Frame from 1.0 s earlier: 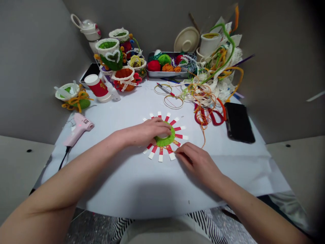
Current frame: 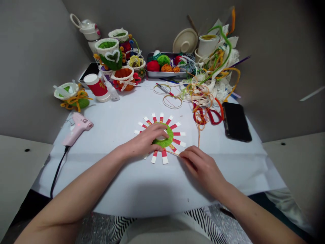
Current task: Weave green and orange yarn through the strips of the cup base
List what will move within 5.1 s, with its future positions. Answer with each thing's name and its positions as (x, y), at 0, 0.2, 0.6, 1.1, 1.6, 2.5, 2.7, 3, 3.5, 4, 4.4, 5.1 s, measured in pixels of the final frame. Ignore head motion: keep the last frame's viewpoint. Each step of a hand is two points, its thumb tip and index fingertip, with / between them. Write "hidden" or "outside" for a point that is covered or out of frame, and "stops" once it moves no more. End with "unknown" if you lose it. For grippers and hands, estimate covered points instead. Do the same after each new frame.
orange yarn strand: (178, 155) (179, 158) (178, 145) (173, 135) (170, 142) (176, 156) (177, 161) (179, 149) (172, 137) (171, 140) (171, 144) (179, 159)
left hand: (164, 147)/(168, 141) (163, 147)/(168, 141) (164, 148)/(168, 141) (164, 147)/(169, 142) (157, 139)/(169, 142) (164, 150)/(164, 145) (163, 150)/(164, 144) (163, 150)/(164, 145) (164, 150)/(169, 140) (158, 139)/(166, 136) (162, 146)/(165, 138) (163, 147)/(165, 140)
right hand: (183, 157)/(179, 158) (184, 162)/(180, 163) (179, 143)/(178, 146) (173, 136)/(174, 139) (171, 144)/(169, 145) (181, 157)/(177, 158) (181, 163)/(178, 164) (180, 147)/(180, 150) (172, 138)/(173, 141) (171, 143)/(170, 143) (173, 146)/(171, 147) (186, 161)/(180, 161)

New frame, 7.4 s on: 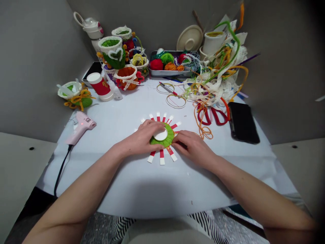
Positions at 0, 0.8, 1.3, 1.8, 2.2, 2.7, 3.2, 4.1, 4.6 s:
orange yarn strand: (172, 142) (183, 157) (183, 157) (178, 138) (177, 135) (176, 141) (175, 143) (179, 146) (183, 154)
left hand: (164, 146)/(168, 134) (162, 147)/(166, 133) (164, 147)/(167, 135) (163, 148)/(168, 135) (165, 149)/(168, 132) (158, 137)/(168, 129) (161, 145)/(169, 131) (164, 145)/(168, 133) (165, 145)/(168, 133)
right hand: (172, 143)/(172, 145) (187, 158)/(184, 159) (186, 156)/(188, 161) (182, 137)/(183, 141) (179, 135)/(179, 139) (178, 142)/(175, 144) (178, 144)/(176, 147) (182, 148)/(180, 150) (188, 155)/(185, 157)

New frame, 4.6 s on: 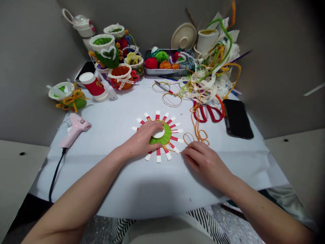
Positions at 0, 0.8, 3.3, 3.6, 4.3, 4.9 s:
paper cup base with red-white strips and green weaving: (158, 134) (158, 134) (163, 142) (157, 138) (149, 132) (151, 132)
orange yarn strand: (181, 152) (174, 133) (159, 125) (183, 118) (188, 112) (186, 122)
right hand: (185, 153)/(182, 156) (175, 133)/(176, 136) (163, 125)/(162, 127) (194, 97)/(179, 101) (188, 113)/(190, 119) (182, 114)/(172, 110)

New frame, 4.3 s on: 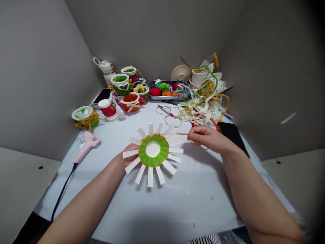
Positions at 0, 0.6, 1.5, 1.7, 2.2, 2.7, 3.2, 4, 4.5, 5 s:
paper cup base with red-white strips and green weaving: (153, 150) (155, 150) (158, 149) (157, 152) stops
orange yarn strand: (187, 134) (185, 142) (178, 145) (176, 153) (176, 152) (177, 157) (178, 173) (175, 153) (172, 153) (176, 171)
right hand: (187, 135)/(189, 140) (181, 136)/(173, 131) (178, 145)/(179, 148) (176, 152)/(178, 155) (176, 151)/(177, 154) (179, 157)/(177, 159) (186, 176)/(180, 174) (176, 152)/(177, 156) (176, 154)/(173, 155) (182, 172)/(177, 172)

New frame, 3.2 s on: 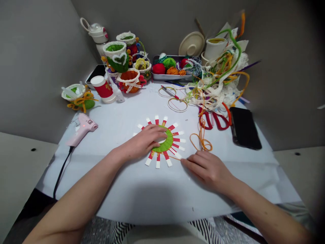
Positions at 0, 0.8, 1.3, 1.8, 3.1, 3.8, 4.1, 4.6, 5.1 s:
orange yarn strand: (180, 160) (178, 139) (175, 140) (178, 158) (175, 140) (180, 164) (182, 151) (178, 140) (177, 144)
left hand: (160, 142)/(168, 140) (160, 143)/(168, 141) (163, 143)/(170, 133) (158, 143)/(167, 135) (163, 144)/(166, 132) (159, 144)/(167, 138) (159, 144)/(167, 138) (163, 147)/(166, 136) (156, 141)/(166, 135)
right hand: (188, 164)/(182, 161) (179, 139)/(180, 143) (179, 141)/(176, 142) (185, 159)/(179, 159) (177, 141)/(176, 143) (188, 167)/(182, 166) (185, 149)/(184, 151) (180, 140)/(180, 143) (182, 145)/(176, 145)

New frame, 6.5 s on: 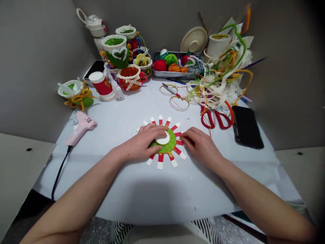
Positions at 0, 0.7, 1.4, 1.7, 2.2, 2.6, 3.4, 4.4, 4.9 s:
orange yarn strand: (180, 137) (181, 143) (188, 158) (187, 155) (188, 156) (182, 138) (182, 150) (186, 157) (187, 162)
right hand: (183, 137)/(181, 141) (186, 145)/(180, 146) (195, 159)/(189, 160) (194, 158)/(188, 159) (194, 157)/(188, 158) (184, 139)/(182, 142) (189, 151)/(181, 152) (193, 158)/(186, 159) (195, 165)/(187, 163)

